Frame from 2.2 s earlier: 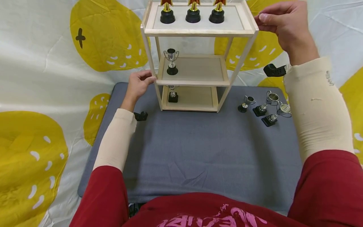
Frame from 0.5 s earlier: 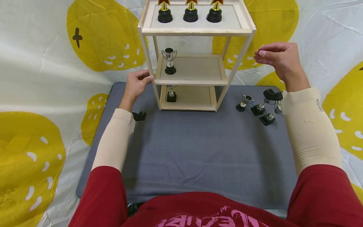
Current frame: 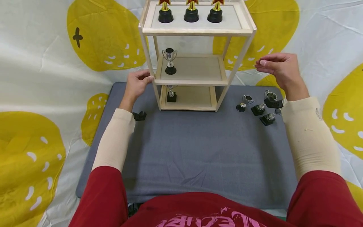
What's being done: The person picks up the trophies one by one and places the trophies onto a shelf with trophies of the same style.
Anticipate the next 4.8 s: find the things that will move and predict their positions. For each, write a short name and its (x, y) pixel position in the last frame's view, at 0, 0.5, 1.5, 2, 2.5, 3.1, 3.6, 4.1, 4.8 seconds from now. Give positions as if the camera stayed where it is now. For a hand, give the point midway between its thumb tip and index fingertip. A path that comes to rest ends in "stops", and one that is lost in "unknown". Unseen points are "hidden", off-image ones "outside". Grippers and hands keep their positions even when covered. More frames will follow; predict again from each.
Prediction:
right hand: (265, 59) (266, 66) (265, 81) (260, 89) (255, 94) (253, 96) stops

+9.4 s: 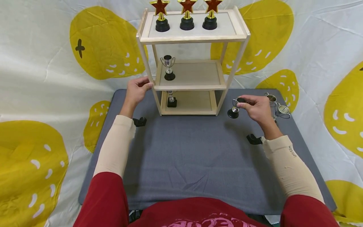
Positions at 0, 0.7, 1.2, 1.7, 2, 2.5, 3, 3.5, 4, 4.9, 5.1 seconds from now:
small silver cup trophy with round black base: (235, 108) (232, 108) (229, 107) (226, 106) (226, 105) (222, 104) (219, 103) (215, 101) (213, 100) (208, 96) (207, 97)
right hand: (242, 101) (238, 101) (235, 100) (232, 99) (232, 98) (228, 97) (225, 95) (221, 93) (218, 91) (213, 88) (212, 87)

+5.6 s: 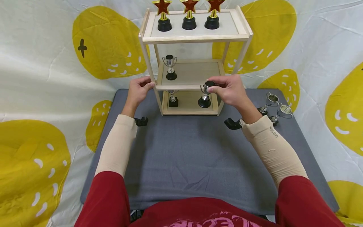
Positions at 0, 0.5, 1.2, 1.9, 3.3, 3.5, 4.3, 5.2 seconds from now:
small silver cup trophy with round black base: (206, 95) (204, 92) (204, 88) (204, 83) (203, 79) (203, 79) (203, 77) (202, 75)
right hand: (210, 86) (208, 83) (207, 78) (208, 73) (207, 69) (207, 68) (206, 67) (206, 65)

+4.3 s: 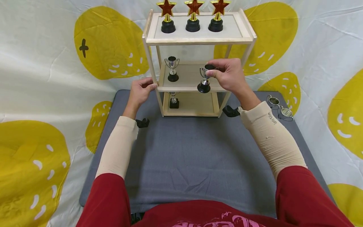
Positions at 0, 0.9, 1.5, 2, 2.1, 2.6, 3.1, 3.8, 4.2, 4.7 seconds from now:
small silver cup trophy with round black base: (206, 79) (205, 77) (204, 76) (203, 75) (203, 75) (202, 74) (201, 74) (200, 72) stops
right hand: (209, 69) (209, 67) (207, 66) (205, 65) (205, 65) (204, 64) (204, 64) (203, 62) stops

